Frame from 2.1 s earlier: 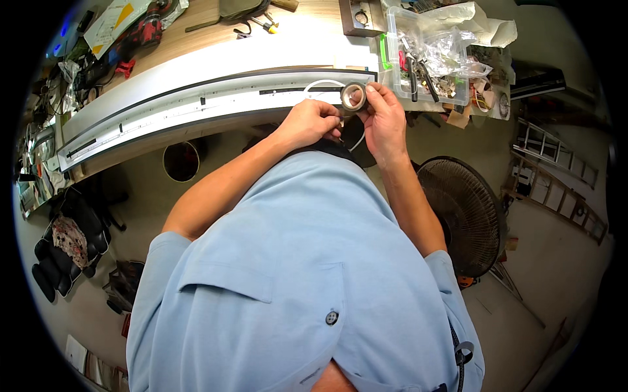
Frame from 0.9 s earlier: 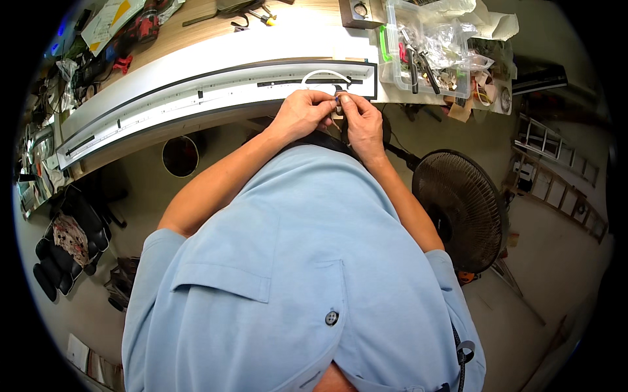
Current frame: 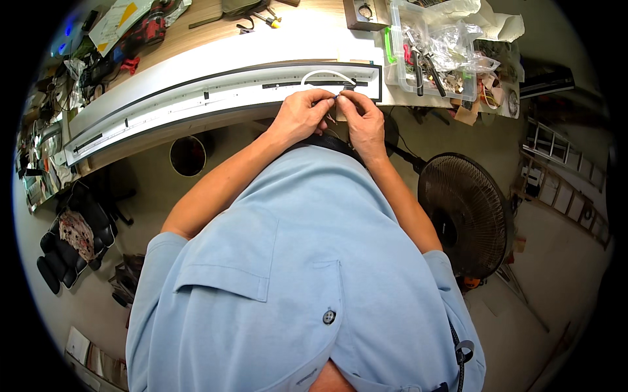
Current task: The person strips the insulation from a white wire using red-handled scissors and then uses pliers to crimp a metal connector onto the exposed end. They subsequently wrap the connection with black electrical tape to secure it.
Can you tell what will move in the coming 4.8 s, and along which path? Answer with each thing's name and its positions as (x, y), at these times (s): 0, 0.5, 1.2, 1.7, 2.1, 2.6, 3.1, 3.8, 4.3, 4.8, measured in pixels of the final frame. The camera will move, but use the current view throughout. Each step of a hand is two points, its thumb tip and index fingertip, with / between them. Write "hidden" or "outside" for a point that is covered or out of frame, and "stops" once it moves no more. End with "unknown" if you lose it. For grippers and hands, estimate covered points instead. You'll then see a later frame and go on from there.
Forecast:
black electrical tape roll: (348, 88) (338, 107) (347, 106) (344, 114) (350, 89) (345, 106) (352, 92) (345, 95) (337, 99) (338, 96)
left hand: (332, 103)/(335, 103) (327, 104)/(328, 91) (326, 96)/(333, 95) (329, 98)/(334, 96) (336, 106)/(337, 106) (331, 94)/(330, 92) (338, 107)/(339, 104) (336, 96)/(335, 85) (328, 85)/(328, 89) (332, 94)/(328, 99)
right hand: (345, 100)/(342, 95) (352, 122)/(349, 117) (359, 125)/(355, 118) (352, 127)/(348, 122) (357, 85)/(361, 80) (343, 119)/(350, 101) (362, 82)/(354, 79) (337, 104)/(345, 88) (331, 114)/(339, 105) (338, 106)/(339, 105)

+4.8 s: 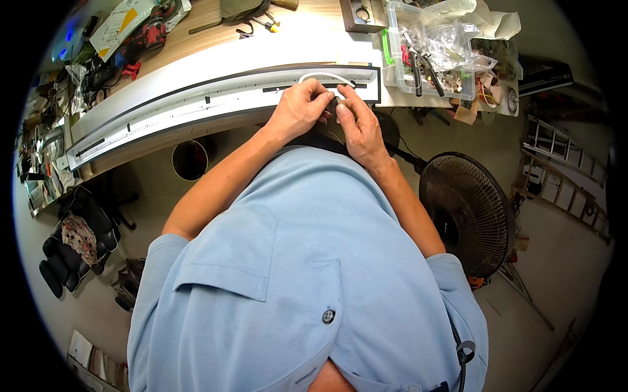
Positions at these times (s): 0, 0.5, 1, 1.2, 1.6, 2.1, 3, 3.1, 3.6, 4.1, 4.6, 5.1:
black electrical tape roll: (338, 98) (339, 98) (330, 88) (322, 90) (323, 93) (323, 97) (332, 107) (329, 111) (330, 105) (332, 99) (332, 105) hidden
white wire: (310, 75) (312, 77) (311, 78) (308, 75) (307, 75) (310, 79) (317, 79) (317, 78) (323, 76) (320, 78) (319, 81) (322, 77)
left hand: (332, 96)/(328, 101) (330, 107)/(332, 101) (331, 106)/(329, 79) (329, 109)/(319, 71) (326, 102)/(320, 89) (307, 101)/(306, 96) (320, 94)/(314, 103) (322, 94)/(316, 102) (328, 96)/(319, 96) (331, 109)/(333, 103) (320, 92)/(313, 103) (327, 97)/(317, 97)
right hand: (338, 108)/(338, 107) (354, 84)/(327, 95) (342, 91)/(331, 95) (332, 89)/(325, 99) (334, 89)/(326, 99) (319, 110)/(324, 100) (337, 107)/(334, 96) (329, 111)/(332, 100) (319, 118)/(312, 120) (342, 85)/(333, 92) (338, 101)/(337, 96) (314, 125)/(307, 129)

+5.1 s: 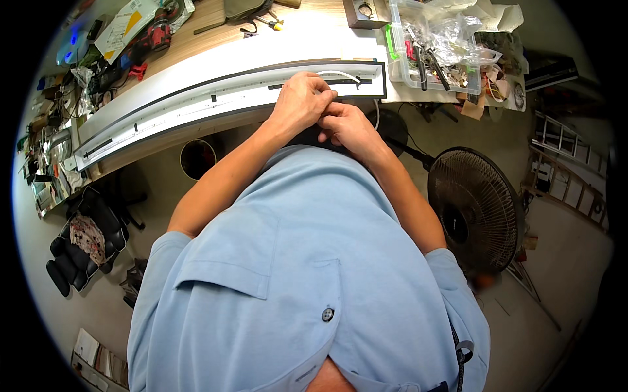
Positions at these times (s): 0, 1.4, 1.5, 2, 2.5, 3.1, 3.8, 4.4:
black electrical tape roll: hidden (344, 103) (345, 108) (350, 108) (364, 115) (380, 124) (359, 114) (363, 114)
white wire: (327, 73) (320, 72) (320, 72) (331, 74) (331, 75) (340, 75) (327, 71) (316, 72)
left hand: (332, 93)/(323, 93) (333, 88)/(329, 89) (337, 92)/(332, 93) (343, 104)/(341, 107) (344, 92)/(340, 99) (347, 89)/(344, 96) (330, 96)/(345, 80) (338, 98)/(345, 86)
right hand: (320, 120)/(313, 125) (334, 115)/(345, 110) (338, 117)/(349, 113) (337, 110)/(335, 104) (346, 100)/(351, 101) (386, 102)/(376, 102) (366, 94)/(349, 92) (371, 94)/(359, 91)

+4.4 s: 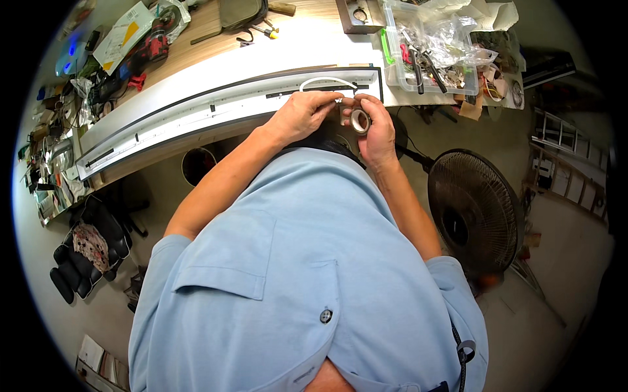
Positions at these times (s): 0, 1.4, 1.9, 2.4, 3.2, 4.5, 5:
black electrical tape roll: (360, 121) hidden hidden hidden (353, 117) (349, 111) (358, 100)
left hand: (335, 105)/(341, 93) (338, 112)/(342, 108) (337, 109)/(342, 108) (339, 112)/(339, 110) (341, 106)/(345, 104) (340, 104)/(342, 101) (346, 117)/(346, 111)
right hand: (367, 101)/(356, 97) (348, 106)/(349, 102) (345, 108)/(342, 102) (345, 106)/(346, 103) (363, 96)/(345, 101) (346, 113)/(347, 121) (373, 93)/(350, 99)

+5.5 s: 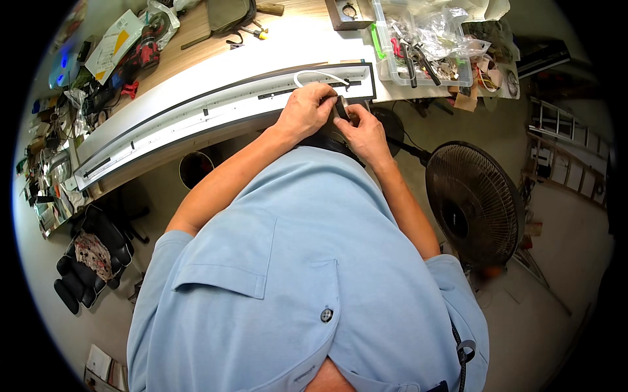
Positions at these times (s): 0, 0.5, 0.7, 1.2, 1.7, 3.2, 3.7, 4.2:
black electrical tape roll: (341, 109) (351, 100) (347, 95) (342, 111) (339, 99) (339, 110) (337, 103) (343, 98)
left hand: (333, 100)/(332, 94) (336, 112)/(336, 107) (335, 105)/(332, 102) (328, 99)/(329, 94) (330, 109)/(335, 75) (334, 99)/(336, 103) (334, 106)/(333, 93) (333, 111)/(330, 82)
right hand: (338, 120)/(345, 113) (364, 92)/(346, 92) (355, 91)/(340, 102) (335, 119)/(341, 111) (346, 86)/(328, 96) (333, 119)/(339, 120) (335, 112)/(336, 117) (350, 103)/(335, 103)

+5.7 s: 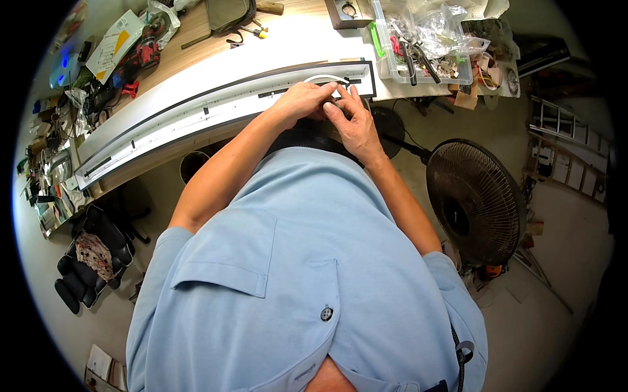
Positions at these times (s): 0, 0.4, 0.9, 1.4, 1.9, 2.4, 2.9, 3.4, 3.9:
black electrical tape roll: (335, 101) (338, 104) (337, 102) (341, 105) (342, 109) (345, 104) (353, 107) stops
white wire: (316, 76) (309, 78) (311, 77) (312, 76) (313, 76) (313, 77) (346, 81) (323, 78) (314, 77)
left hand: (338, 88)/(334, 103) (348, 82)/(325, 112) (333, 114)/(326, 106) (337, 108)/(342, 93) (335, 107)/(337, 102) (332, 100)/(334, 97) (344, 99)/(340, 92) (345, 101)/(343, 99) (347, 96)/(341, 98)
right hand: (326, 110)/(330, 109) (330, 111)/(331, 107) (337, 108)/(336, 112) (337, 115)/(342, 106) (337, 115)/(340, 109) (339, 115)/(343, 109) (342, 111)/(346, 95) (342, 113)/(349, 98) (342, 113)/(353, 99)

